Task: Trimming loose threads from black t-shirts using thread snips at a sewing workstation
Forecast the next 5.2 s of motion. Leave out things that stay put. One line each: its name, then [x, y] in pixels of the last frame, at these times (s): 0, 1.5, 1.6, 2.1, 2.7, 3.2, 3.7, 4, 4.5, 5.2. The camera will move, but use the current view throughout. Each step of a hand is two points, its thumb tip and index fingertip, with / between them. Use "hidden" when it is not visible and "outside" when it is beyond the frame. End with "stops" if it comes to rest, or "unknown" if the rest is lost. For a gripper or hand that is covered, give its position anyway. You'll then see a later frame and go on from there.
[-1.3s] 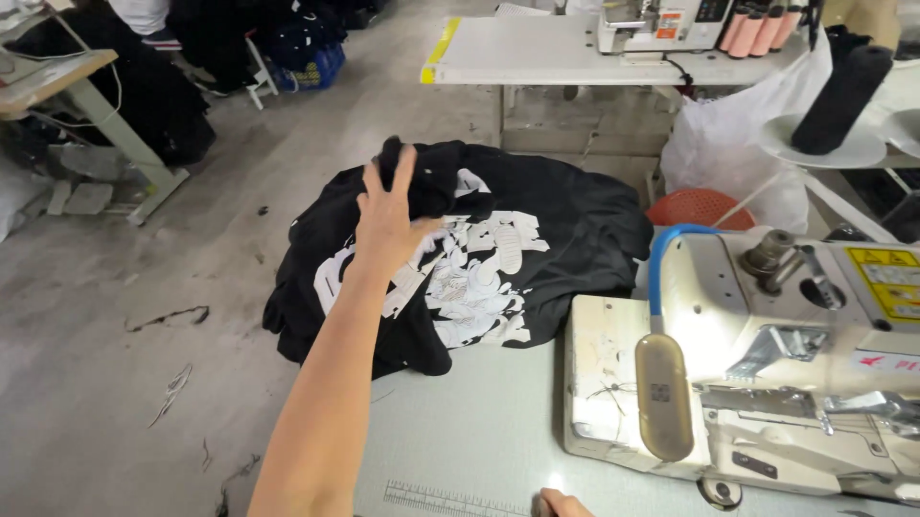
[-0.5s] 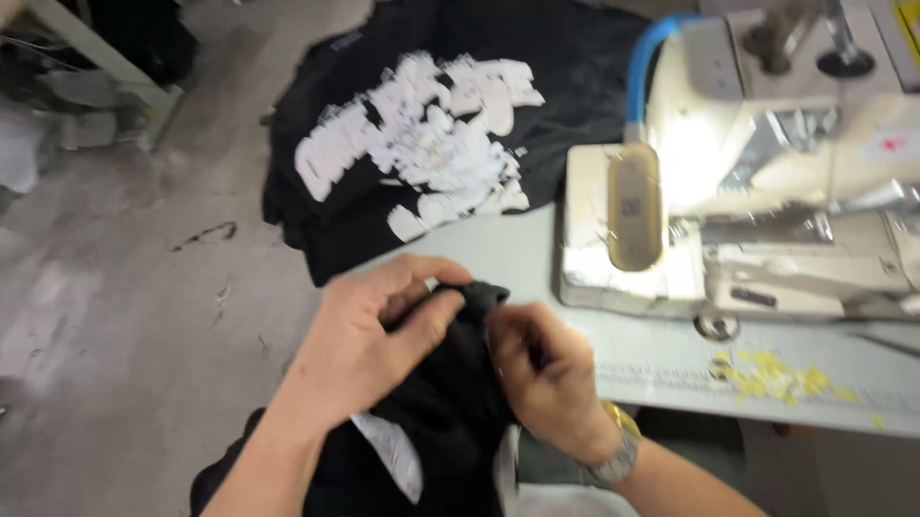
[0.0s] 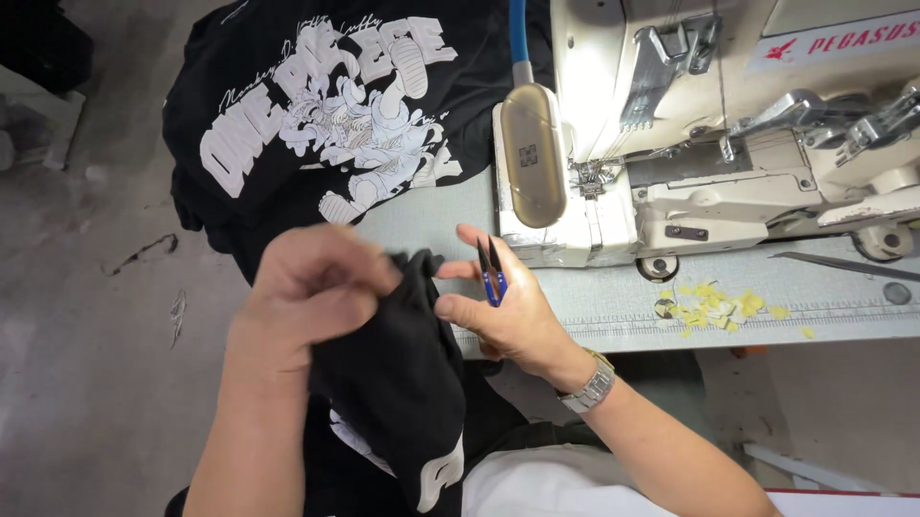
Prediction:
black t-shirt with white print: [400, 388] [526, 309] [525, 308] [520, 305] [525, 306] [507, 307] [507, 314] [501, 325] [513, 314] [514, 357]
blue-handled thread snips: [492, 274] [718, 226] [722, 223] [726, 224] [707, 230] [646, 272] [690, 246] [642, 247] [685, 230] [618, 246]
left hand: [374, 307]/[388, 288] [478, 203]/[456, 215] [476, 193]/[467, 204] [472, 170]/[479, 174] [481, 177]/[494, 177] [470, 184]/[473, 192] [464, 179]/[473, 201] [477, 183]/[483, 198] [471, 179]/[471, 204] [550, 309]/[547, 309]
right hand: [438, 303]/[459, 232] [673, 205]/[680, 236] [676, 202]/[683, 231] [677, 202]/[678, 224] [669, 204]/[658, 183] [595, 268]/[618, 264] [640, 235]/[626, 243] [592, 249]/[596, 249] [647, 220]/[641, 227] [559, 271]/[567, 272]

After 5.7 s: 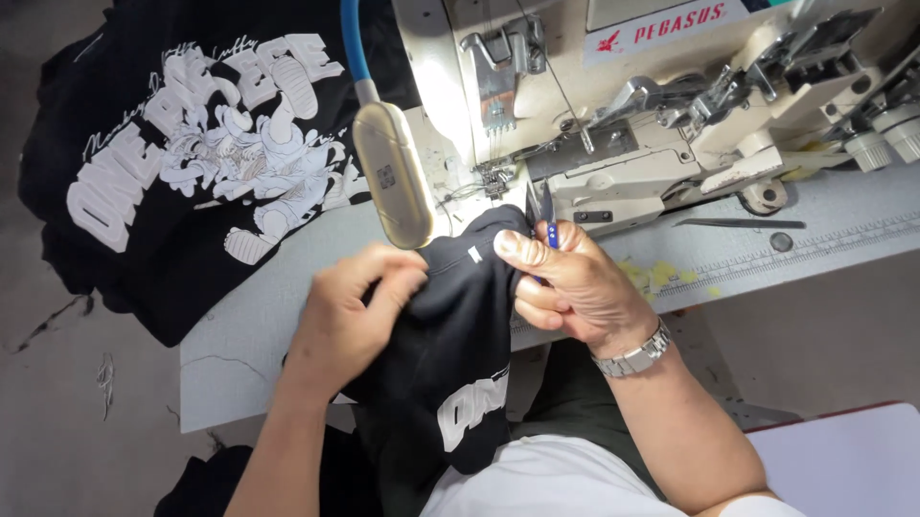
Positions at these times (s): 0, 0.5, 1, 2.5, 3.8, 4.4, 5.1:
black t-shirt with white print: [446, 345] [435, 329] [451, 327] [430, 305] [434, 321] [441, 320] [438, 331]
blue-handled thread snips: [545, 223] [554, 218] [549, 235] [575, 202] [563, 199] [577, 217] [498, 263]
left hand: [422, 279]/[420, 271] [397, 227]/[389, 211] [460, 262]/[460, 255] [559, 370]/[543, 376] [412, 222]/[407, 226] [408, 220]/[408, 238] [411, 227]/[384, 254]
right hand: [500, 245]/[539, 266] [500, 232]/[538, 263] [488, 247]/[518, 289] [525, 214]/[558, 246] [501, 195]/[499, 234] [583, 204]/[549, 201] [464, 264]/[457, 246]

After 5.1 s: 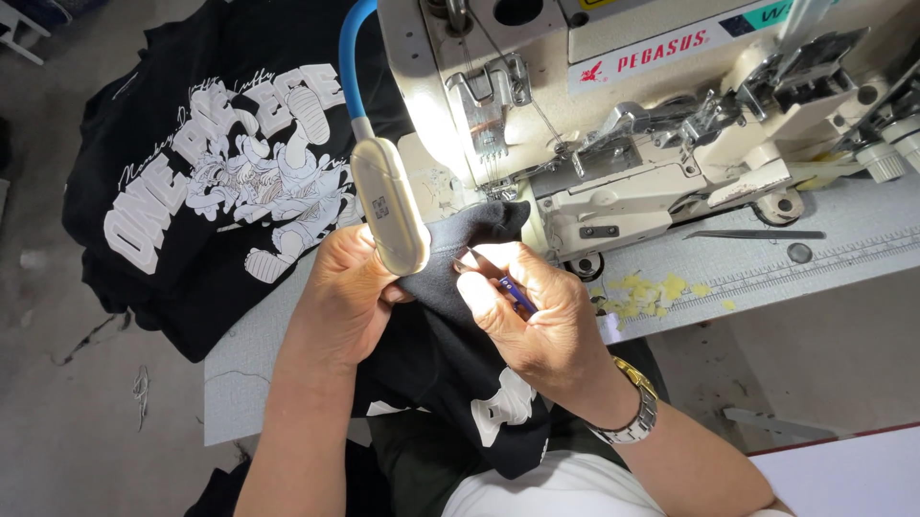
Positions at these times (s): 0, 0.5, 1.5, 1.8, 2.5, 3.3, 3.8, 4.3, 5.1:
blue-handled thread snips: [503, 284] [501, 283] [504, 291] [507, 291] [512, 290] [513, 300] [550, 251] [596, 229] [610, 232]
left hand: [419, 250]/[392, 277] [421, 251]/[409, 264] [424, 249]/[403, 269] [427, 252]/[406, 270] [426, 252]/[406, 273] [426, 274]/[412, 285] [412, 250]/[417, 256] [407, 258]/[411, 264] [410, 281]/[365, 288]
right hand: [469, 286]/[463, 268] [466, 287]/[463, 269] [467, 286]/[467, 275] [473, 287]/[472, 279] [476, 287]/[476, 282] [476, 281]/[529, 264] [503, 258]/[505, 248] [538, 220]/[551, 246] [550, 218]/[560, 236]

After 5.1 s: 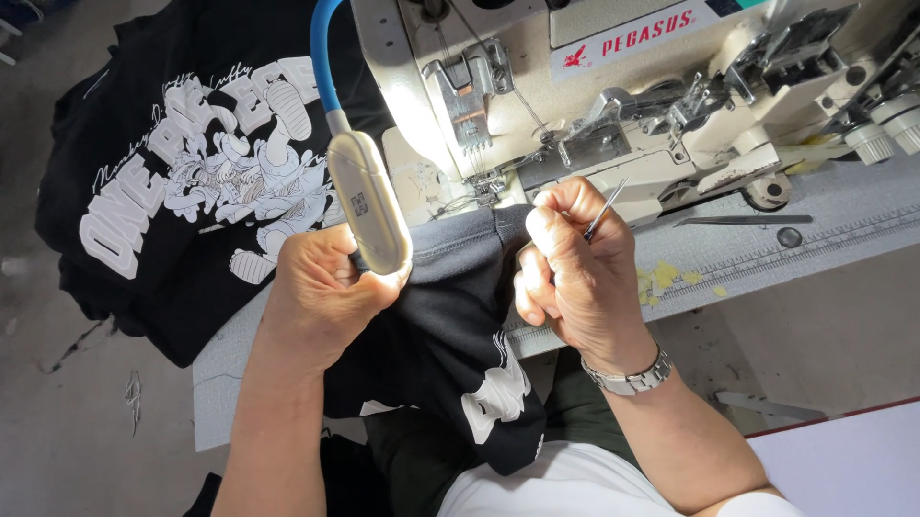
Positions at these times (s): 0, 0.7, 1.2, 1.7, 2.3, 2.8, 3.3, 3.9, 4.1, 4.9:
blue-handled thread snips: [597, 223] [602, 217] [542, 247] [496, 297] [494, 294] [491, 293] [491, 293] [493, 292] [493, 292] [484, 297]
left hand: [394, 279]/[347, 288] [418, 272]/[374, 286] [408, 262]/[401, 273] [395, 268]/[396, 287] [397, 261]/[377, 292] [401, 261]/[383, 293] [411, 254]/[374, 294] [408, 259]/[380, 290] [409, 257]/[385, 289] [414, 261]/[399, 288]
right hand: [535, 211]/[546, 228] [544, 205]/[553, 221] [544, 237]/[527, 248] [465, 294]/[461, 274] [464, 292]/[461, 275] [463, 293]/[457, 275] [459, 291]/[457, 276] [463, 290]/[458, 275] stops

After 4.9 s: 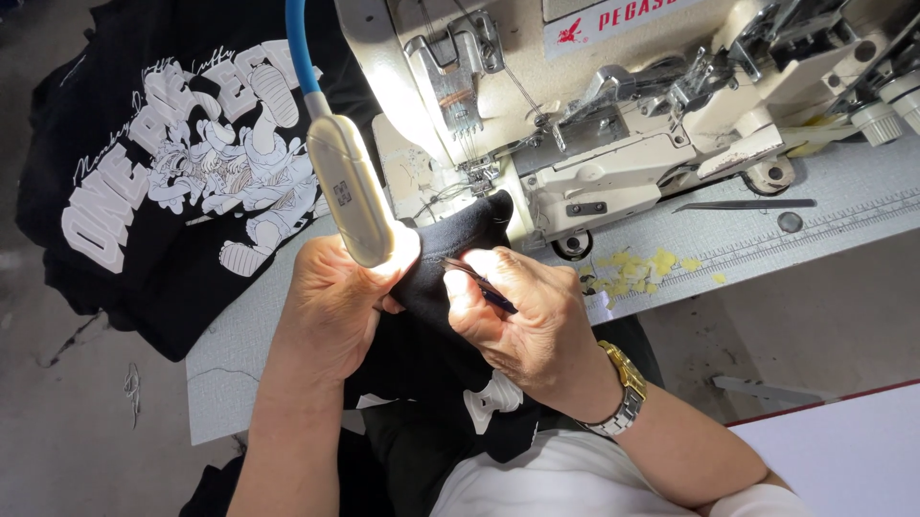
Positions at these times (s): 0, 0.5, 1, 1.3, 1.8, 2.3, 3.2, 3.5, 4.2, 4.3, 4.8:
black t-shirt with white print: [428, 348] [429, 349] [429, 349] [428, 349] [439, 351] [423, 338] [427, 341] [426, 346] [413, 313] stops
blue-handled thread snips: [483, 287] [484, 292] [478, 285] [474, 284] [530, 249] [546, 218] [540, 228] [520, 239] [570, 208] [568, 207] [561, 218]
left hand: [410, 251]/[395, 279] [410, 255]/[409, 269] [412, 253]/[409, 272] [406, 253]/[408, 270] [443, 279]/[434, 264] [393, 251]/[365, 254] [369, 208]/[373, 261] [398, 248]/[387, 278] [305, 151]/[312, 178] [300, 142]/[305, 171] [299, 135]/[309, 165]
right hand: [459, 275]/[463, 267] [459, 283]/[464, 267] [460, 273]/[466, 273] [457, 275]/[465, 278] [460, 271]/[527, 278] [476, 222]/[503, 242] [488, 234]/[504, 254] [464, 245]/[483, 258] [516, 215]/[506, 211] [514, 215]/[503, 212] [509, 227]/[497, 220]

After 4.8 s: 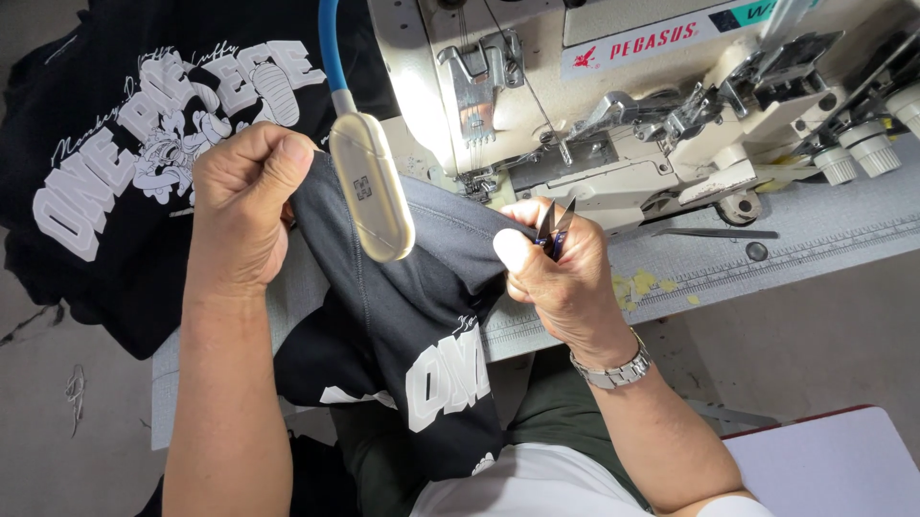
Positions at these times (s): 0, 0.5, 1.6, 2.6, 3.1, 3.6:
black t-shirt with white print: [402, 313] [401, 331] [226, 388] [388, 386] [411, 306] [429, 317]
blue-handled thread snips: [553, 233] [535, 271] [400, 311] [565, 250] [649, 219] [586, 242]
left hand: [306, 135]/[313, 164] [310, 178]/[317, 205] [13, 309]/outside [314, 275]/[326, 268] [342, 247]/[324, 179] [389, 278]/[365, 186]
right hand: [504, 238]/[493, 231] [493, 259]/[501, 255] [368, 348]/[398, 334] [450, 321]/[457, 281] [580, 228]/[575, 209] [533, 267]/[521, 260]

